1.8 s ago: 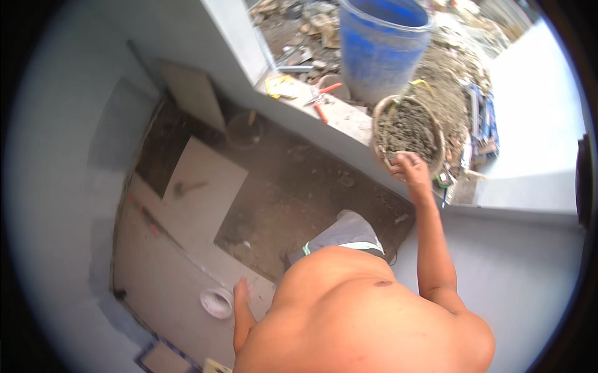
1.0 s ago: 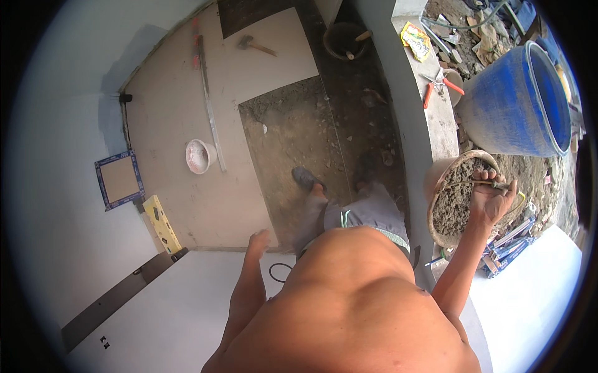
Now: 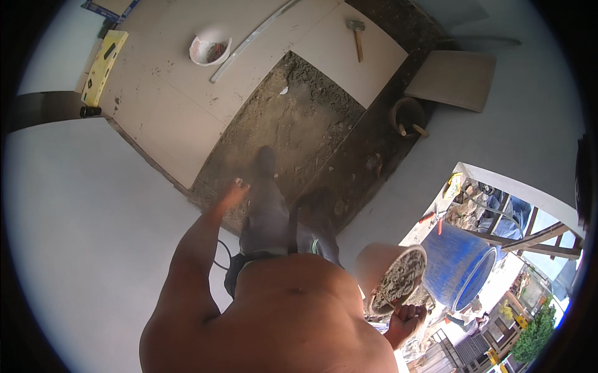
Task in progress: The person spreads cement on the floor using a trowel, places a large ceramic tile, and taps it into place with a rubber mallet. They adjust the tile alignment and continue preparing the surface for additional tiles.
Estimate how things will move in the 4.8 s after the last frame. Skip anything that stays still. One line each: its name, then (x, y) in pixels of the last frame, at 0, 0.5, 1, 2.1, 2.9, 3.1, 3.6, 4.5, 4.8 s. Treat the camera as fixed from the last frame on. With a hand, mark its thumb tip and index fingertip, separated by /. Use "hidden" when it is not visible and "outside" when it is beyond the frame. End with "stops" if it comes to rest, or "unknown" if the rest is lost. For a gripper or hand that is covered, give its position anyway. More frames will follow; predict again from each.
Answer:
pale orange bucket for sandy mortar: (391, 278) (308, 189) (281, 115) (350, 202) (453, 344) (453, 344) (453, 344) hidden hidden
left hand: (249, 186)/(239, 180) (279, 158)/(290, 160) (223, 95)/(241, 111) (240, 121)/(228, 128) (289, 177)/(278, 171) (272, 190)/(260, 186) (250, 181)/(248, 189) (284, 141)/(270, 137) (305, 175)/(287, 165)
right hand: (425, 306)/(416, 316) (399, 258)/(395, 279) (333, 108)/(333, 118) (343, 209)/(347, 208) (384, 290)/(386, 288) (355, 271)/(356, 270) (395, 246)/(395, 246) (380, 193)/(378, 195) (387, 141)/(385, 146)

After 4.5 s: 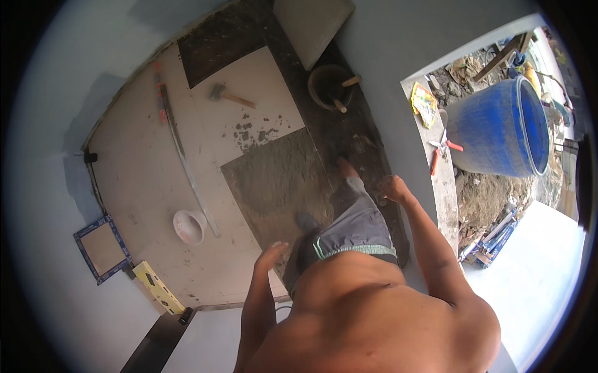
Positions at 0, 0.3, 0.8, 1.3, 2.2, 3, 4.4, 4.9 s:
orange bucket of wet cement paste: (331, 87) (331, 87) (331, 87) (331, 87) (330, 86) (252, 124) (326, 147) (293, 172)
pointed trowel with wooden handle: (337, 103) (337, 103) (334, 100) (337, 72) (334, 89) (324, 106) (423, 219) (484, 218)
square-ended trowel with wooden handle: (348, 83) (348, 83) (348, 83) (348, 83) (332, 91) (303, 126) (430, 183) (490, 209)
left hand: (286, 245)/(281, 244) (320, 248)/(308, 249) (339, 240)/(319, 252) (330, 187)/(320, 198) (324, 103)/(325, 107) (205, 143)/(213, 137) (235, 175)/(248, 156) (224, 206)/(222, 184)
right hand: (382, 188)/(382, 190) (344, 131)/(349, 133) (337, 110)/(342, 107) (354, 91)/(355, 82) (348, 96)/(350, 94) (355, 158)/(346, 151) (446, 219)/(453, 201) (458, 241)/(472, 232)

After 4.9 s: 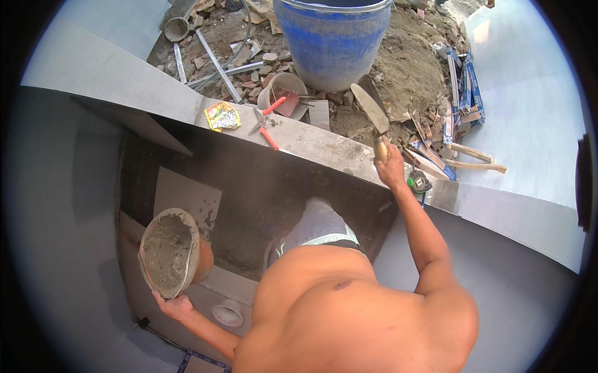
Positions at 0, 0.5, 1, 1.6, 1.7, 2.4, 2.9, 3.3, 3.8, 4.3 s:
orange bucket of wet cement paste: (175, 252) (200, 286) (204, 314) (149, 282) (140, 279) (74, 199) (84, 169) (110, 166) (133, 163) (130, 163)
pointed trowel with wooden handle: (373, 114) (351, 115) (240, 176) (193, 145) (187, 143) (138, 119) (138, 178) (137, 176) (140, 164) (139, 168)
left hand: (152, 292)/(154, 282) (185, 317)/(187, 310) (204, 337)/(209, 330) (154, 310)/(156, 305) (145, 307)/(147, 301) (67, 223)/(69, 218) (80, 173)/(81, 179) (103, 166)/(105, 171) (126, 159)/(128, 162) (124, 155)/(126, 160)
right hand: (378, 159)/(384, 135) (355, 159)/(361, 146) (269, 193)/(263, 179) (208, 163)/(210, 153) (201, 158)/(203, 148) (143, 136)/(146, 127) (129, 198)/(137, 198) (133, 189)/(137, 187) (146, 166)/(148, 163) (145, 171)/(147, 170)

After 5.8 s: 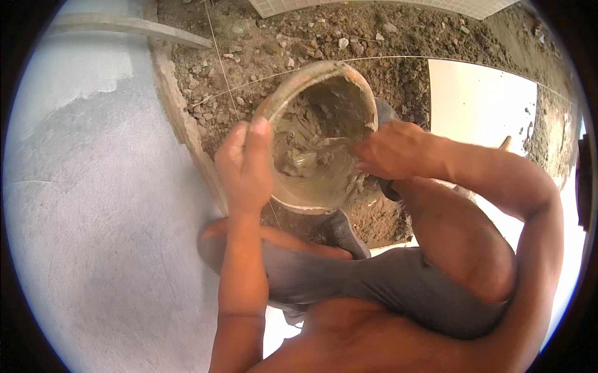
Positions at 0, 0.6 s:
right hand: (364, 167)/(368, 151) (389, 156)/(387, 142)

